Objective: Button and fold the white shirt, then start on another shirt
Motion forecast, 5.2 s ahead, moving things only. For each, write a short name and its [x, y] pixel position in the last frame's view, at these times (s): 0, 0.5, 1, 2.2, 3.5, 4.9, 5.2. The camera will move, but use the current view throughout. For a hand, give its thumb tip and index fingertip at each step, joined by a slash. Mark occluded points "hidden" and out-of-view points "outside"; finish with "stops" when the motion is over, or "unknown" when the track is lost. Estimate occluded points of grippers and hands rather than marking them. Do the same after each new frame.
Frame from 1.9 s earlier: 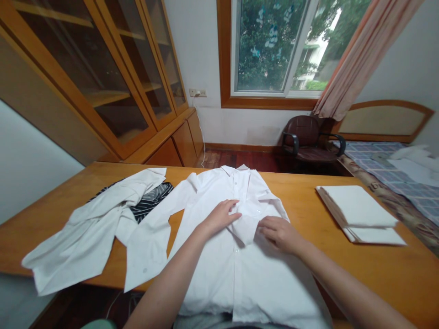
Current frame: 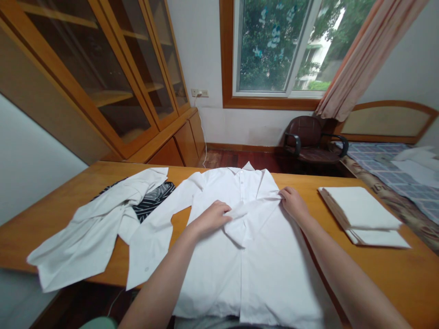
left hand: [232, 218]/[233, 217] [236, 240]/[227, 251] [236, 226]/[240, 225] [232, 267]/[234, 267] [248, 289]/[256, 251] [221, 230]/[225, 221] [234, 205]/[238, 199]
right hand: [286, 198]/[278, 196] [294, 201]/[290, 199] [295, 203]/[285, 196] [299, 233]/[285, 229] [264, 193]/[260, 194] [299, 205]/[296, 205] [297, 205]/[291, 201]

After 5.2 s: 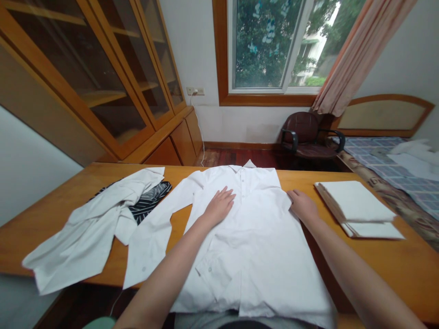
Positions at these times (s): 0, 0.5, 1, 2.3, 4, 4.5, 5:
white button-up collared shirt: [241, 233] [240, 233] [235, 234] [234, 233] [216, 246] [213, 247] [209, 247]
left hand: [231, 203]/[235, 197] [231, 201]/[232, 191] [226, 203]/[228, 192] [223, 201]/[224, 190] [202, 215]/[197, 218] [238, 199]/[238, 189] [232, 212]/[234, 200]
right hand: [294, 201]/[288, 197] [300, 204]/[298, 206] [299, 200]/[294, 202] [287, 182]/[281, 177] [275, 220]/[271, 220] [274, 221]/[271, 222] [271, 229]/[268, 232]

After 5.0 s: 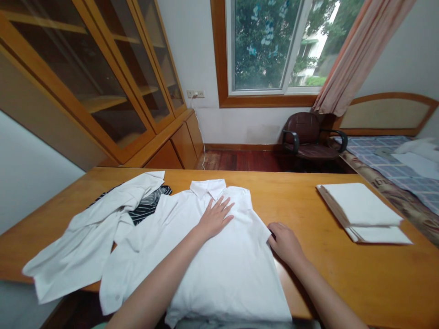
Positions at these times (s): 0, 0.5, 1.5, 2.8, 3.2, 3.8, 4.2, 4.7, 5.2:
white button-up collared shirt: [209, 253] [204, 251] [204, 250] [206, 250] [213, 249] [226, 248] [227, 248] [225, 242] [225, 243]
left hand: [232, 217]/[234, 204] [246, 192]/[244, 192] [250, 189]/[248, 183] [247, 195]/[250, 189] [248, 194]/[249, 185] [245, 197]/[247, 194] [237, 209]/[239, 199] [233, 198]/[236, 189] [228, 217]/[227, 217]
right hand: [272, 234]/[269, 237] [271, 232]/[268, 234] [273, 238]/[270, 238] [269, 234]/[264, 227] [280, 221]/[275, 220] [288, 221]/[276, 206] [285, 210]/[277, 200] [278, 211]/[278, 216] [273, 218]/[270, 218]

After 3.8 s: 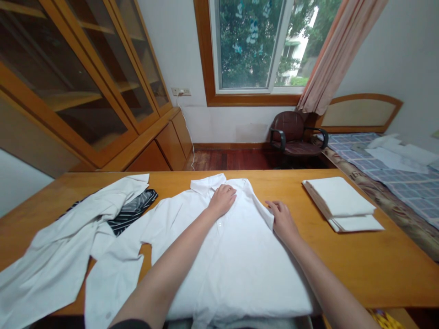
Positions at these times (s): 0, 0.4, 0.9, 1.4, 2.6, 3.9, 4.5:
left hand: [235, 196]/[237, 194] [228, 209]/[230, 199] [224, 198]/[227, 189] [219, 219]/[218, 218] [206, 245]/[207, 231] [190, 287]/[209, 254] [221, 236]/[224, 221]
right hand: [278, 217]/[266, 203] [275, 207]/[267, 197] [268, 209]/[268, 213] [264, 215]/[260, 216] [248, 214]/[241, 203] [242, 205]/[242, 193] [238, 209]/[237, 197]

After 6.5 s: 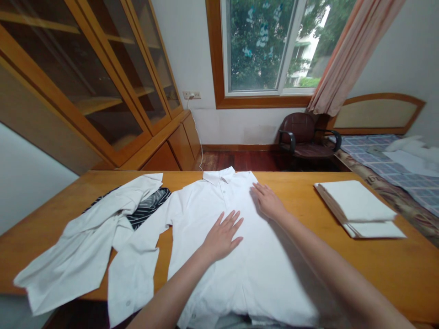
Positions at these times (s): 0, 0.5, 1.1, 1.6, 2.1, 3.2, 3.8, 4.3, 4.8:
white button-up collared shirt: [232, 244] [239, 241] [245, 238] [245, 240] [244, 242] [244, 242] [245, 243] stops
left hand: [241, 238]/[244, 219] [242, 227]/[245, 210] [241, 257]/[246, 236] unknown

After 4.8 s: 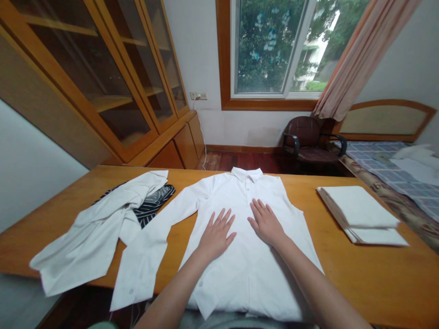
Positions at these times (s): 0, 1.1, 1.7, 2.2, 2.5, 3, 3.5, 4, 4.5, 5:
left hand: [234, 233]/[236, 215] [182, 214]/[178, 211] [181, 217]/[178, 213] [167, 227]/[167, 228] [171, 214]/[167, 219] [200, 189]/[193, 193] [222, 191]/[216, 195] [229, 213]/[222, 222] [234, 216]/[236, 202] [225, 222]/[225, 210]
right hand: [250, 218]/[250, 204] [259, 219]/[257, 206] [259, 219]/[257, 206] [259, 219]/[257, 206] [259, 219]/[257, 206] [241, 223]/[240, 202] [219, 223]/[224, 216] [264, 182]/[256, 182] [300, 178]/[278, 168] [304, 208]/[293, 205]

